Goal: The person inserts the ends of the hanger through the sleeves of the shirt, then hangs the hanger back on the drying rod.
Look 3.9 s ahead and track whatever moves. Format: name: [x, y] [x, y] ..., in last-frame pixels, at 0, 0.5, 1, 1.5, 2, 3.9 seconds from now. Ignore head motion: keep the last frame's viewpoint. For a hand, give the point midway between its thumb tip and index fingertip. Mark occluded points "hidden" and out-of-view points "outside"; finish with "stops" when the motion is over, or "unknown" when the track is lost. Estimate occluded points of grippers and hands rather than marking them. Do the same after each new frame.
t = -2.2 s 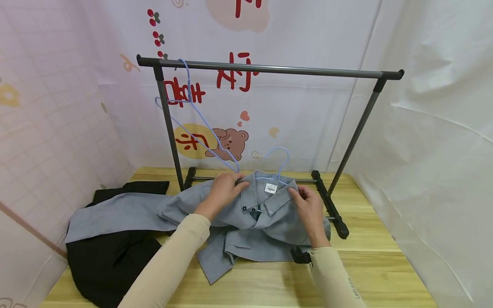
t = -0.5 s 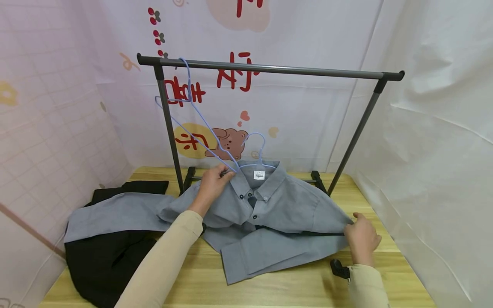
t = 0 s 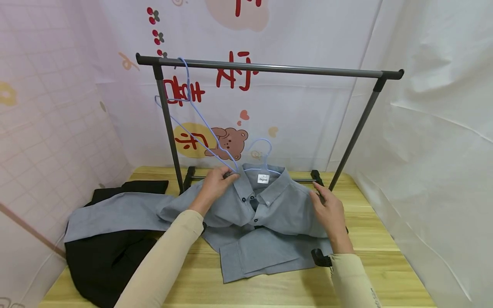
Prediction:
gray button-up shirt: [257, 221] [258, 225] [257, 226] [259, 217] [267, 209] [282, 203]
light blue hanger: [265, 166] [269, 172] [274, 175] [302, 168] [323, 166] [360, 172]
left hand: [236, 178] [239, 182] [242, 180] [214, 174] [187, 185] [182, 190]
right hand: [314, 188] [291, 192] [295, 196] [317, 194] [339, 192] [361, 201]

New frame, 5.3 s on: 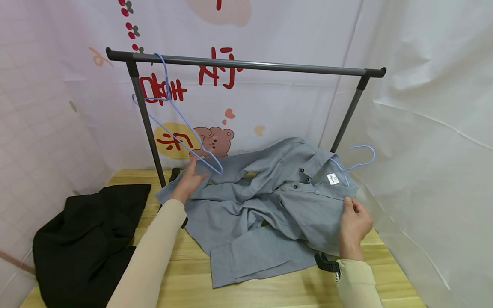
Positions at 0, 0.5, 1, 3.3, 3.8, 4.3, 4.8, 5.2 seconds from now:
gray button-up shirt: [270, 204] [270, 204] [269, 204] [269, 211] [267, 213] stops
left hand: [201, 165] [187, 201] [180, 206] [163, 218] [201, 249] [196, 237] [154, 242] [164, 243]

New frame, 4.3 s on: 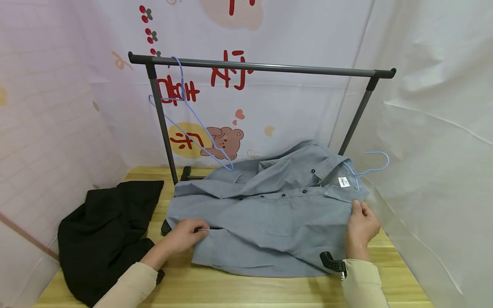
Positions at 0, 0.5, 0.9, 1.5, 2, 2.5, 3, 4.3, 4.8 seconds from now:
left hand: [206, 232] [166, 235] [175, 236] [160, 189] [167, 222] [207, 211] [205, 185] [200, 192] [192, 156]

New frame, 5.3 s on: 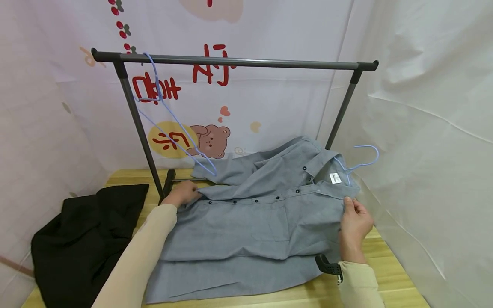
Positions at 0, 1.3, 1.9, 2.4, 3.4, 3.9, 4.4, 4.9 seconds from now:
gray button-up shirt: [260, 216] [260, 215] [260, 216] [259, 215] [301, 185] [308, 174] [311, 190] [314, 192]
light blue hanger: [348, 169] [348, 164] [344, 162] [340, 155] [364, 89] [370, 76] [347, 98] [349, 99]
left hand: [192, 191] [197, 200] [154, 179] [149, 157] [149, 158] [154, 159] stops
right hand: [348, 199] [349, 196] [346, 193] [345, 185] [384, 118] [387, 101] [362, 122] [366, 124]

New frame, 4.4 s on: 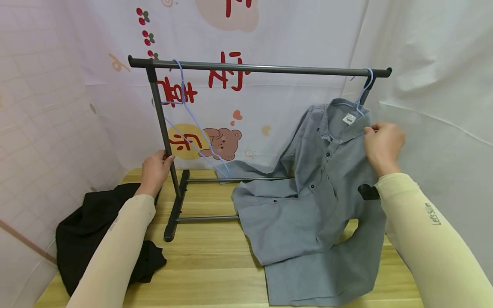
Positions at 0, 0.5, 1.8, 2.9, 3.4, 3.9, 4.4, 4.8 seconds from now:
black shirt: [92, 233] [92, 233] [92, 233] hidden [121, 258] [143, 240] [204, 222] [225, 221]
left hand: [170, 157] [171, 159] [154, 182] unknown
right hand: [372, 128] [376, 129] [289, 165] [139, 281] [157, 281] [171, 234] [212, 214] [223, 218]

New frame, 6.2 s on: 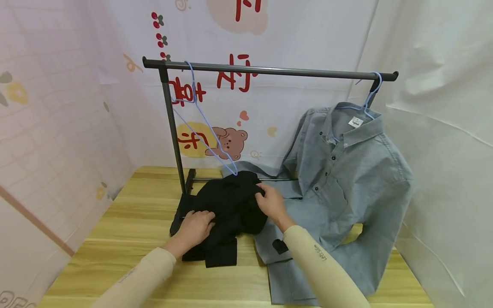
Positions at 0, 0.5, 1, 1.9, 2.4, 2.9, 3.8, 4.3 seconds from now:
black shirt: [223, 214] [232, 210] [229, 216] [233, 212] [236, 207] [226, 216] [228, 219] [228, 221]
left hand: [214, 224] [212, 189] [196, 200] [212, 199] [200, 196] [192, 201] [221, 198] [216, 204]
right hand: [257, 188] [281, 173] [262, 203] [267, 182] [281, 178] [274, 197] [272, 203] [271, 214]

